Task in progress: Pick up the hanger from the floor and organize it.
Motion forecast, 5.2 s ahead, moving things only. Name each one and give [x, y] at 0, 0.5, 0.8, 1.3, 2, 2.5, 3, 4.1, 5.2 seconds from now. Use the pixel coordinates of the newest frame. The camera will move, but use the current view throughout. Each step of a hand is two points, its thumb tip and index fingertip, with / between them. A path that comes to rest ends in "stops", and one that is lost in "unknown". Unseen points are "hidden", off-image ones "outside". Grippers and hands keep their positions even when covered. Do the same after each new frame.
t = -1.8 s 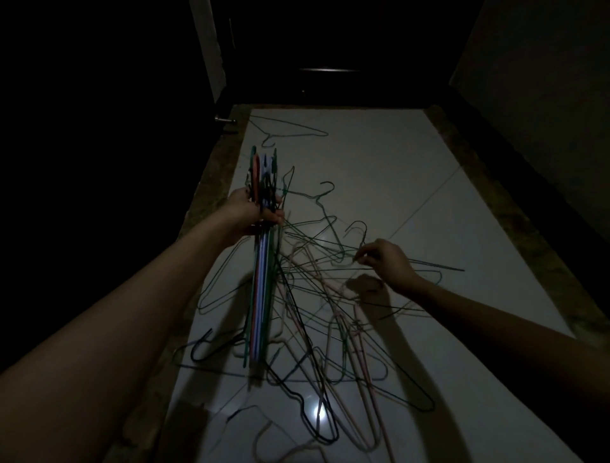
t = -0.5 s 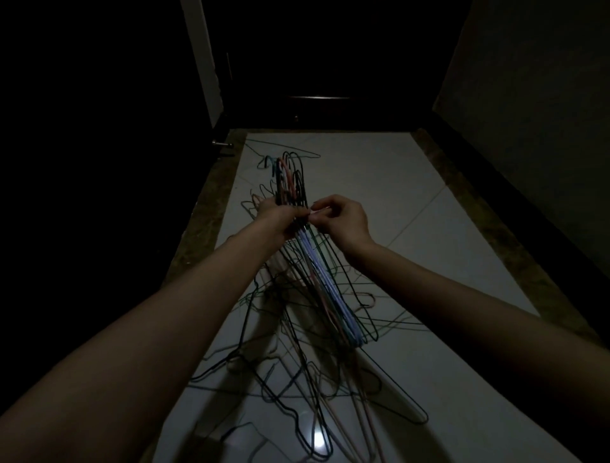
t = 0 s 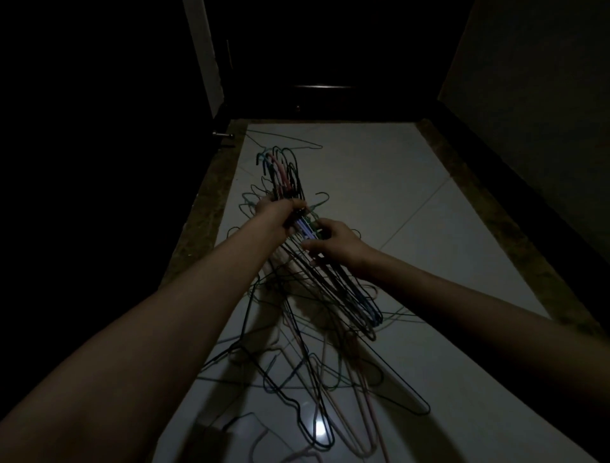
bundle of colored hangers: [310, 253] [289, 263] [254, 276] [234, 283] [235, 279] [245, 283] [249, 286] [271, 269] [321, 257]
black hanger: [281, 355] [281, 355] [281, 355] [275, 355] [320, 314] [343, 302] [345, 302] [372, 222] [339, 258]
left hand: [304, 209]/[298, 200] [289, 216]/[287, 206] [257, 223]/[255, 211] [243, 237]/[244, 220] [246, 230]/[248, 214] [256, 236]/[259, 220] [260, 237]/[262, 220] [281, 217]/[283, 203] [325, 210]/[316, 197]
right hand: [302, 242]/[304, 230] [302, 262]/[306, 261] [306, 302]/[305, 295] [299, 334]/[292, 325] [329, 290]/[321, 289] [339, 308]/[341, 296] [333, 323]/[327, 319] [363, 194]/[359, 189] [323, 210]/[324, 196]

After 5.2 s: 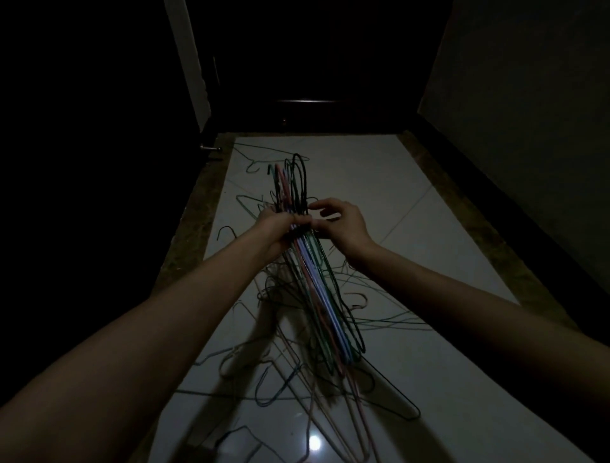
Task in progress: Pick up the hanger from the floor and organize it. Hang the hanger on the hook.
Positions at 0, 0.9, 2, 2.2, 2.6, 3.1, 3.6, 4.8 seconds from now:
bundle of colored hangers: [310, 267] [317, 169] hidden hidden hidden hidden hidden hidden
left hand: [312, 221]/[304, 209] [319, 139]/[310, 119] unknown
right hand: [310, 221]/[311, 208] [337, 169]/[334, 138] unknown

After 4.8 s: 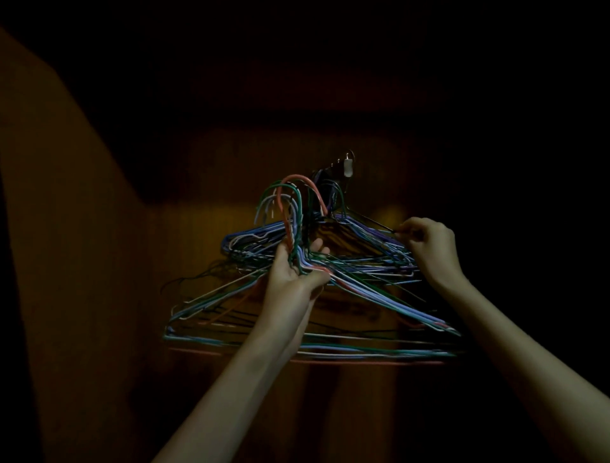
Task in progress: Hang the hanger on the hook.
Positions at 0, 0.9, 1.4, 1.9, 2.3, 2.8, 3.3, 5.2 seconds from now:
bundle of colored hangers: [305, 310] [300, 297] [299, 303] [297, 311] [306, 320] [312, 315] [305, 304] [304, 310]
dark green wire hanger: [351, 246] [334, 248] [333, 248] hidden hidden hidden hidden hidden
thin green wire hanger: hidden hidden hidden [313, 291] [338, 283] [361, 271] [353, 246] [336, 248]
left hand: [326, 275]/[302, 229] [315, 265]/[292, 226] [315, 270]/[285, 233] [315, 274]/[294, 233] [324, 282]/[305, 236] [332, 277]/[310, 235] [322, 272]/[296, 229] [324, 276]/[308, 238]
right hand: [405, 236]/[395, 231] [381, 238]/[372, 238] [375, 243]/[379, 226] [353, 276]/[350, 275] [382, 264]/[378, 263] [416, 258]/[414, 258] [397, 221]/[398, 222] [344, 268]/[337, 269]

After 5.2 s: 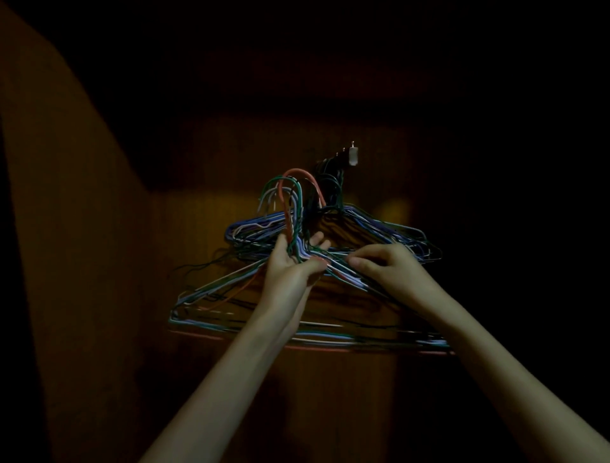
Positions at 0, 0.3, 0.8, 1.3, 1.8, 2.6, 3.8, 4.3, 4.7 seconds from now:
bundle of colored hangers: [305, 298] [307, 301] [301, 300] [308, 298] [315, 336] [282, 413] [313, 351] [322, 307] [306, 284]
dark green wire hanger: hidden [325, 282] [340, 257] [357, 264] [372, 306] [372, 381] [352, 314] [367, 262] [359, 239]
left hand: [326, 265]/[310, 227] [327, 267]/[293, 226] [316, 267]/[291, 225] [326, 263]/[307, 222] [334, 299]/[310, 244] [311, 363]/[277, 286] [336, 305]/[314, 254] [342, 272]/[320, 225] [324, 254]/[302, 212]
right hand: [347, 258]/[340, 258] [348, 255]/[346, 265] [375, 239]/[373, 240] [372, 246]/[365, 236] [367, 249]/[354, 247] [360, 330]/[356, 326] [364, 288]/[366, 272] [407, 244]/[405, 241] [398, 212]/[396, 210]

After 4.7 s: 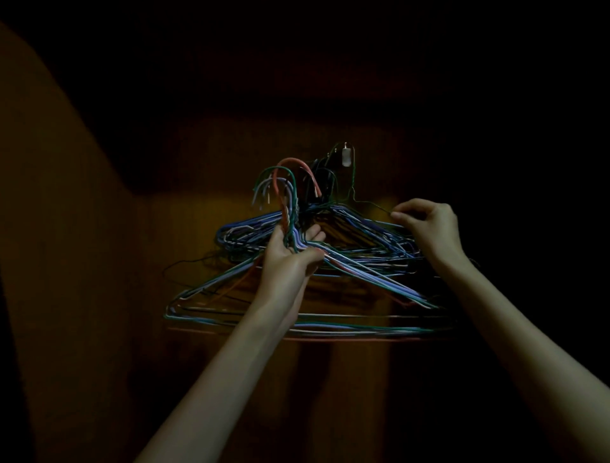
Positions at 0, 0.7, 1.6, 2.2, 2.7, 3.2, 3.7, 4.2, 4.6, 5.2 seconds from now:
bundle of colored hangers: [303, 286] [287, 271] [289, 290] [293, 310] [285, 298] [289, 282] [282, 273] [285, 275] [283, 282] [291, 304]
dark green wire hanger: [353, 239] [334, 233] [332, 237] hidden hidden hidden hidden hidden hidden hidden
green wire hanger: hidden hidden hidden [311, 288] [332, 253] [346, 235] [335, 229] [335, 234] stops
left hand: [321, 255]/[296, 214] [301, 243]/[283, 208] [305, 258]/[279, 220] [314, 274]/[291, 231] [303, 265]/[279, 220] [305, 251]/[283, 209] [299, 243]/[275, 208] [300, 246]/[278, 210] [301, 252]/[278, 214] [310, 270]/[285, 226]
right hand: [391, 212]/[389, 210] [367, 208]/[362, 205] [347, 244]/[344, 241] [336, 258]/[335, 272] [369, 237]/[371, 236] [377, 207]/[376, 208] [362, 206]/[361, 206] [361, 222]/[361, 223] [362, 226]/[365, 214] [328, 264]/[322, 266]

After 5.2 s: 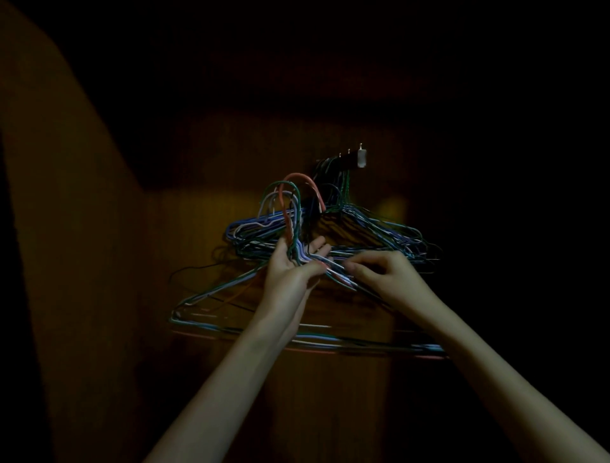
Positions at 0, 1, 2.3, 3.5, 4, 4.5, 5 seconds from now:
bundle of colored hangers: [305, 302] [305, 289] [297, 280] [304, 321] [308, 353] [300, 396] [293, 425]
black hanger: hidden hidden hidden [319, 311] [325, 341] [339, 367] [350, 377]
white wire hanger: [315, 294] [365, 253] [341, 237] stops
left hand: [324, 269]/[299, 225] [327, 256]/[301, 216] [316, 250]/[283, 215] [326, 285]/[309, 239] [334, 314]/[316, 262] [328, 354]/[306, 288] [323, 377]/[311, 303]
right hand: [341, 264]/[336, 266] [398, 225]/[398, 227] [364, 219]/[364, 219] [337, 275]/[332, 280] [335, 279]/[327, 273] [362, 312]/[351, 304] [354, 337]/[358, 332]

